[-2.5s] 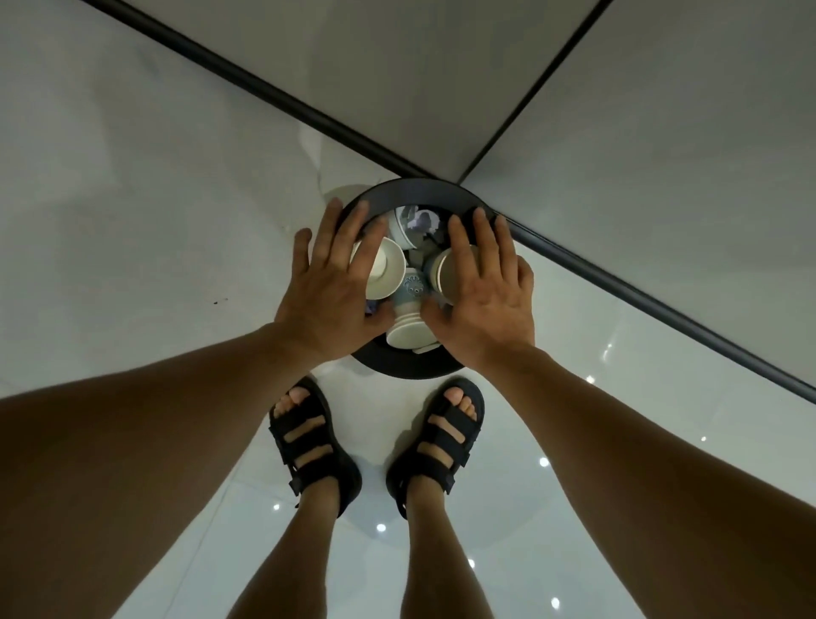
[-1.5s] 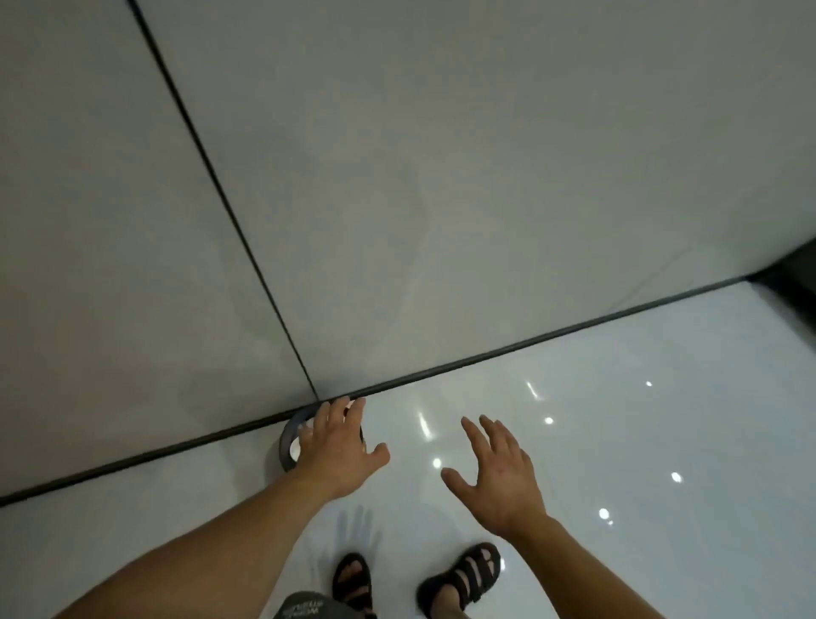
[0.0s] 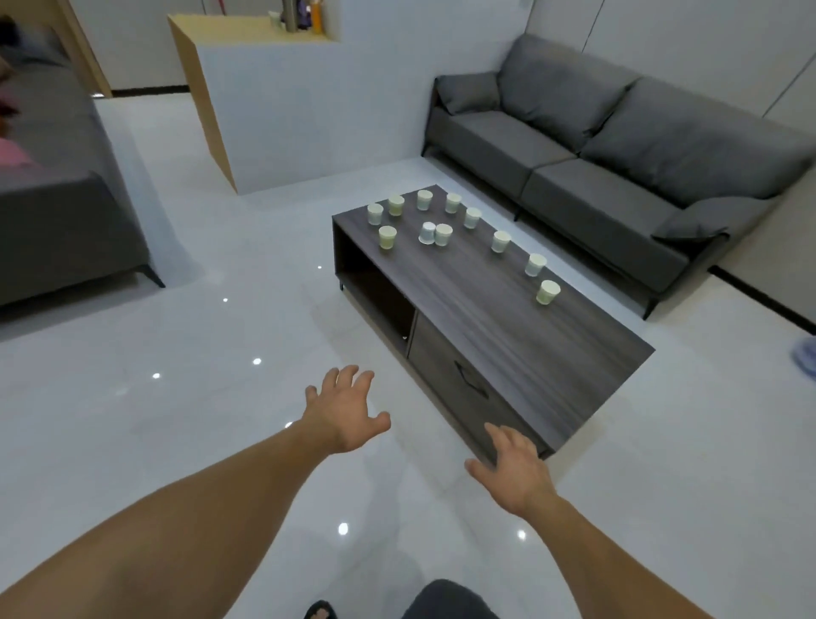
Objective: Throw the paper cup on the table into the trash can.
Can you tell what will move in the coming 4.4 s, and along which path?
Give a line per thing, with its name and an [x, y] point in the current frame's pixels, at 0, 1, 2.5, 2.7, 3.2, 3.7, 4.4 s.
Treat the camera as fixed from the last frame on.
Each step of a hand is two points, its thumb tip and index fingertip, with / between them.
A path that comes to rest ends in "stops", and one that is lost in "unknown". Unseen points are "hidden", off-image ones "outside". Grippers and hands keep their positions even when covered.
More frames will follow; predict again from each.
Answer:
green-patterned paper cup: [547, 292] [547, 292] [510, 263] [504, 253] [469, 251] [406, 232] [170, 342]
blue-patterned paper cup: [535, 264] [535, 264] [535, 264] [535, 264] [524, 269] [440, 238] [246, 315]
left hand: [387, 411]/[369, 368] [446, 231]/[439, 217] [509, 258]/[505, 246] [507, 256]/[505, 248] [471, 254]/[467, 247] [415, 237]/[396, 224] [202, 339]/[132, 340]
right hand: [467, 458]/[489, 421] [477, 260]/[494, 250] [511, 257]/[515, 263] [506, 243]/[502, 254] [519, 268]/[527, 262] [439, 239]/[438, 229] [253, 323]/[216, 308]

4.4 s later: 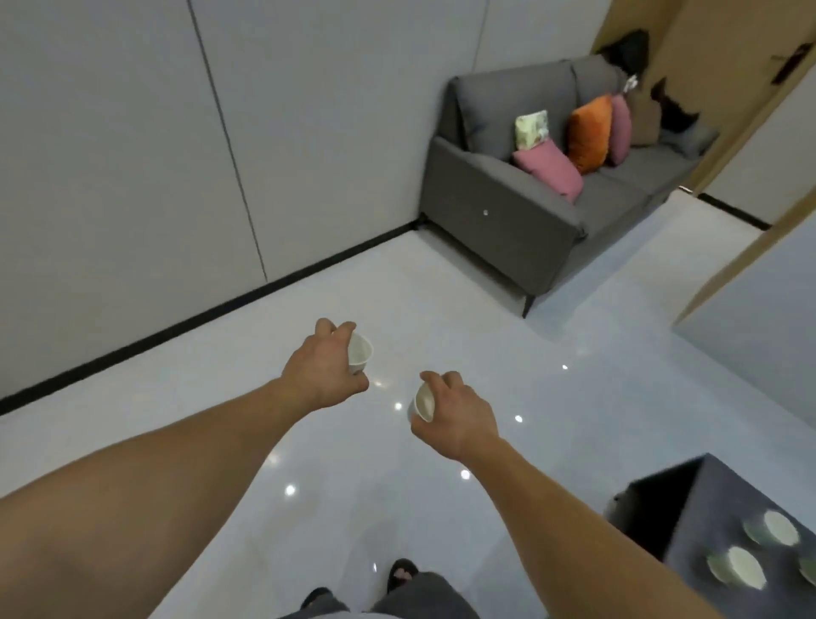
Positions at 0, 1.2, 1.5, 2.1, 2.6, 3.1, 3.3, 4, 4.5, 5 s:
green-patterned paper cup: [357, 351] outside outside outside outside outside outside outside hidden hidden
blue-patterned paper cup: [422, 403] outside outside outside outside outside outside outside outside hidden
left hand: [367, 375]/[352, 323] outside outside outside outside outside outside outside outside outside
right hand: [412, 415]/[422, 372] outside outside outside outside outside outside outside outside outside

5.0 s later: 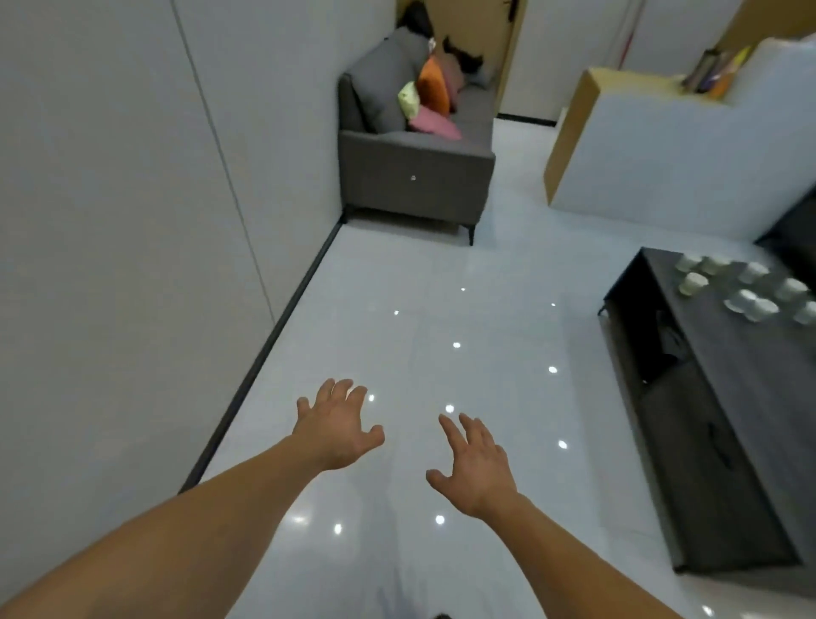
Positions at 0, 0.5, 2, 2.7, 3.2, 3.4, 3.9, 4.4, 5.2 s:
pale blue paper cup: [761, 310] [761, 310] [761, 310] [761, 310] [763, 310] [765, 313] [747, 282] [710, 272] [656, 211]
blue and white paper cup: [739, 301] [739, 301] [739, 301] [739, 301] [739, 301] [739, 301] [739, 301] [737, 304] [694, 200]
left hand: [380, 422]/[362, 384] [575, 351]/[562, 322] [734, 220]/[732, 210] [769, 226]/[764, 218] [756, 271]/[749, 266] [760, 279]/[752, 272] [758, 281]/[752, 273] [723, 271]/[711, 263] [671, 214]/[648, 198]
right hand: [428, 465]/[447, 409] [617, 387]/[651, 358] [754, 254]/[781, 248] [794, 269]/[812, 269] [764, 308]/[770, 300] [768, 308]/[775, 307] [763, 275]/[759, 287] [739, 303]/[743, 305] [690, 203]/[692, 191]

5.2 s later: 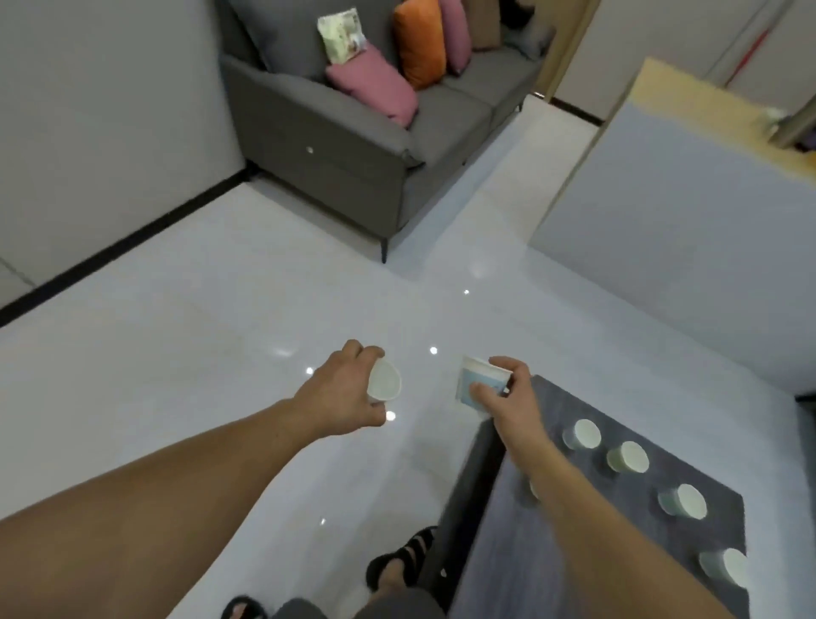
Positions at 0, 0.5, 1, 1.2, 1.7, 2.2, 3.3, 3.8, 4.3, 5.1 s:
pale blue paper cup: [383, 380] outside outside outside hidden hidden outside outside outside hidden
blue and white paper cup: [482, 384] [60, 395] outside outside outside hidden outside outside hidden hidden
left hand: [386, 407]/[382, 348] outside outside outside unknown
right hand: [469, 390]/[487, 364] [49, 430]/[51, 350] outside outside outside unknown

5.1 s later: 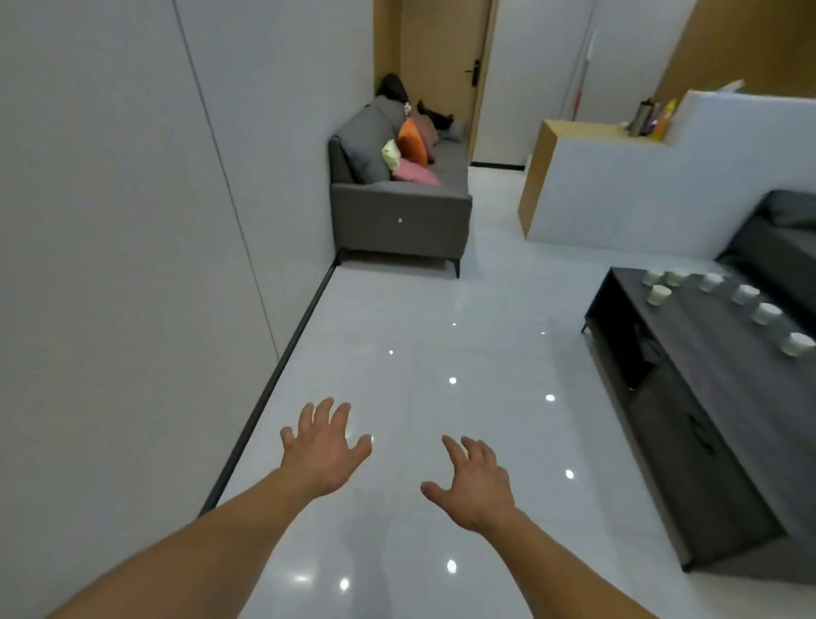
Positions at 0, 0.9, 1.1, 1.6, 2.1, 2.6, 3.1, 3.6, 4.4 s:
green-patterned paper cup: [658, 295] [658, 295] [658, 295] [658, 295] [658, 295] [658, 295] [658, 295] [641, 276] [605, 253]
left hand: [368, 430]/[344, 398] [607, 322]/[592, 304] [630, 303]/[615, 288] [683, 272]/[665, 261] [667, 233]/[654, 226] [655, 226]/[646, 221] [645, 252]/[634, 249] [644, 265]/[633, 259] [615, 251]/[598, 245]
right hand: [424, 479]/[448, 432] [644, 367]/[670, 355] [669, 352]/[696, 343] [714, 305]/[733, 298] [703, 264]/[719, 259] [683, 258]/[697, 257] [665, 281]/[669, 275] [643, 268]/[644, 272] [646, 277]/[645, 275]

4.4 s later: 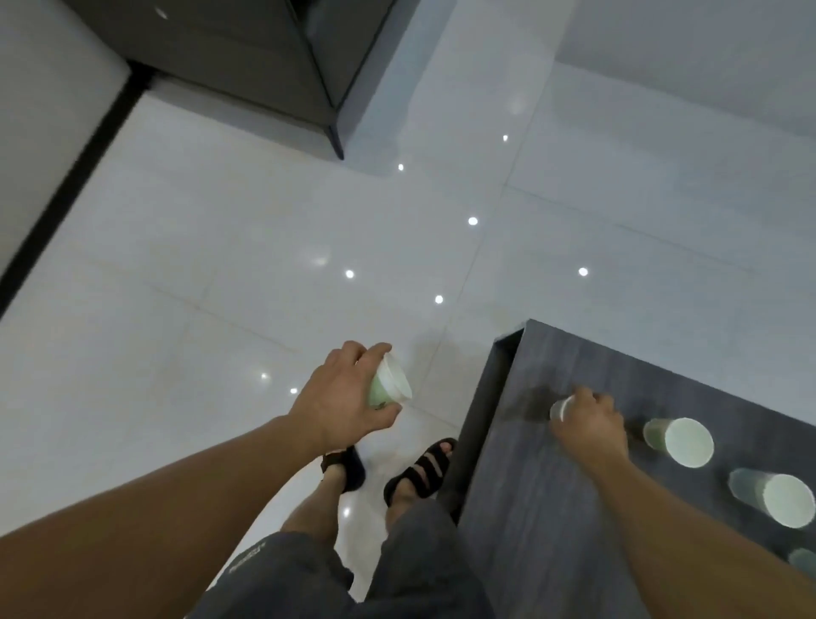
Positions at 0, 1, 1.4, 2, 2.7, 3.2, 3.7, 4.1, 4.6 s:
green-patterned paper cup: [388, 382] outside outside outside outside outside outside outside outside
blue-patterned paper cup: [562, 411] outside outside outside outside outside outside outside outside
left hand: [402, 405]/[389, 342] outside outside outside outside outside outside outside outside
right hand: [555, 420]/[577, 395] outside outside outside outside outside outside outside outside

